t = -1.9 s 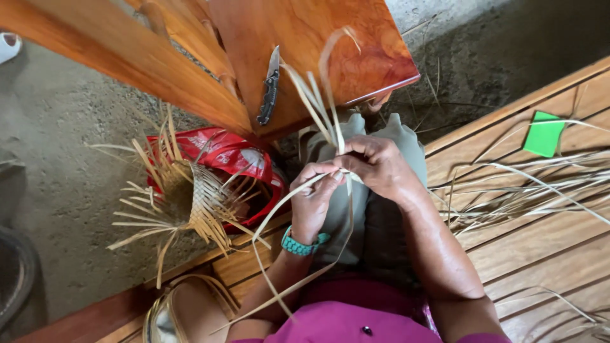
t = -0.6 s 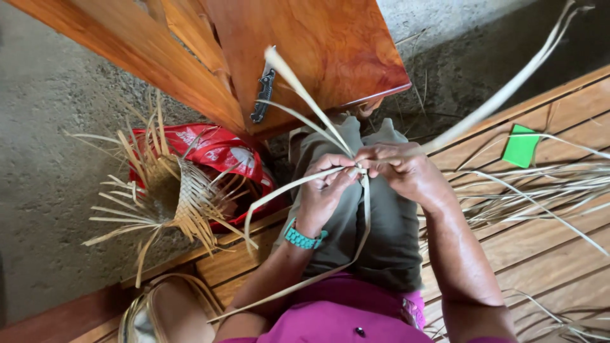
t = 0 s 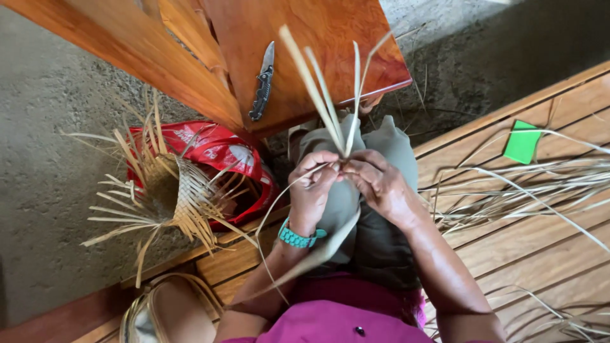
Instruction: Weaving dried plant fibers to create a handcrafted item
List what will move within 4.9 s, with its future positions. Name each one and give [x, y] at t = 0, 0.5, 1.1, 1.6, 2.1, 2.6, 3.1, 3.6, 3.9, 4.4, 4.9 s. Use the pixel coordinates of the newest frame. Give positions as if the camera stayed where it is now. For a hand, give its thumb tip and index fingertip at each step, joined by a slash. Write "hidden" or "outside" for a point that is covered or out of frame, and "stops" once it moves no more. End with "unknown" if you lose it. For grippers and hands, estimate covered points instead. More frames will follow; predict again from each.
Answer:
braid of dried palm strips: [343, 162] [341, 169] [337, 166] [337, 173] [335, 172] [334, 170] [336, 173] [343, 182] [344, 183] [342, 178] [336, 175]
left hand: [338, 167]/[336, 158] [345, 178]/[339, 165] [346, 178]/[340, 173] [338, 175]/[335, 170] [336, 173]/[335, 170] [334, 171]/[331, 167] [337, 175]/[336, 172] [334, 181]/[340, 181] [335, 181]/[340, 181] [338, 178]/[334, 177] [334, 178]/[327, 175]
right hand: [348, 178]/[344, 164] [350, 165]/[340, 160] [340, 167]/[343, 169] [341, 160]/[342, 163] [332, 163]/[341, 160] [340, 160]/[330, 160] [348, 198]/[343, 193] [350, 174]/[340, 169] [341, 174]/[337, 169] [349, 165]/[349, 168] [343, 175]/[345, 167]

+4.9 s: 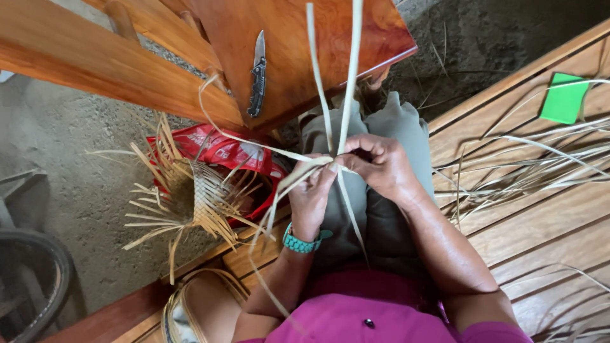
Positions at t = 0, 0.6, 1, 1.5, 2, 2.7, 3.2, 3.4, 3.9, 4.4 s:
right hand: [341, 163]/[342, 155] [342, 166]/[331, 159] [340, 165]/[334, 160] [330, 154]/[325, 147] [334, 157]/[336, 160] [319, 158]/[330, 162] [346, 172]/[335, 172] [346, 160]/[327, 157] [353, 167]/[339, 161] [340, 170]/[331, 164]

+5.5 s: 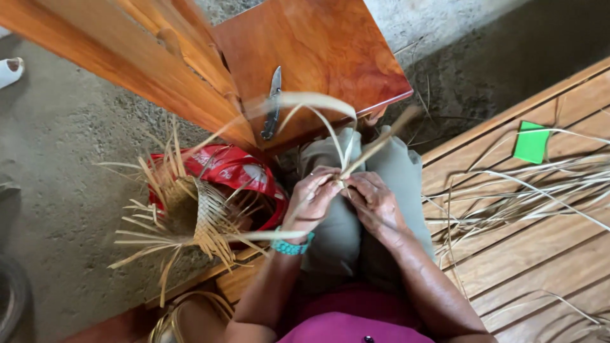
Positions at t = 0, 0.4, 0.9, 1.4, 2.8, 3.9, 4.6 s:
braid of dried palm strips: [340, 179] [348, 177] [354, 176] [347, 176] [333, 176] [341, 172] [341, 173]
left hand: [341, 183]/[343, 175] [347, 181]/[350, 176] [353, 184]/[350, 174] [341, 173]/[345, 174] stops
right hand: [342, 190]/[344, 183] [361, 184]/[361, 171] [358, 177]/[355, 175] [360, 185]/[360, 168] [334, 180]/[330, 170] [352, 166]/[342, 166] [338, 168]/[344, 173]

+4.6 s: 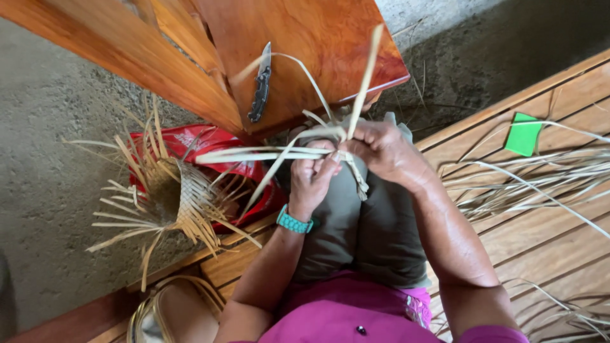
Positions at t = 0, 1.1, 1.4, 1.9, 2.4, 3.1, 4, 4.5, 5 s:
braid of dried palm strips: [343, 154] [339, 157] [337, 157] [338, 157] [337, 161] [332, 158] [337, 167] [337, 159] [336, 154]
left hand: [338, 156]/[335, 152] [338, 154]/[341, 159] [334, 154]/[338, 161] [338, 158]/[339, 161] [338, 164]/[338, 166] [332, 166]/[330, 164] [336, 167]/[334, 164] stops
right hand: [341, 149]/[347, 154] [343, 141]/[342, 151] [342, 157]/[337, 152] [343, 154]/[340, 153] [336, 164]/[341, 167] [336, 157]/[337, 154] [343, 162]/[344, 162] [344, 160]/[340, 158] [340, 150]/[337, 152]

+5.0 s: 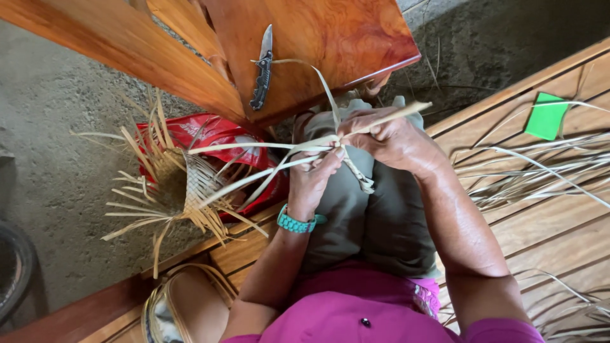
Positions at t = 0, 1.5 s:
braid of dried palm strips: [339, 144] [339, 174]
left hand: [343, 154]/[339, 148] [340, 172]/[337, 171]
right hand: [342, 140]/[339, 142] [354, 176]/[348, 169]

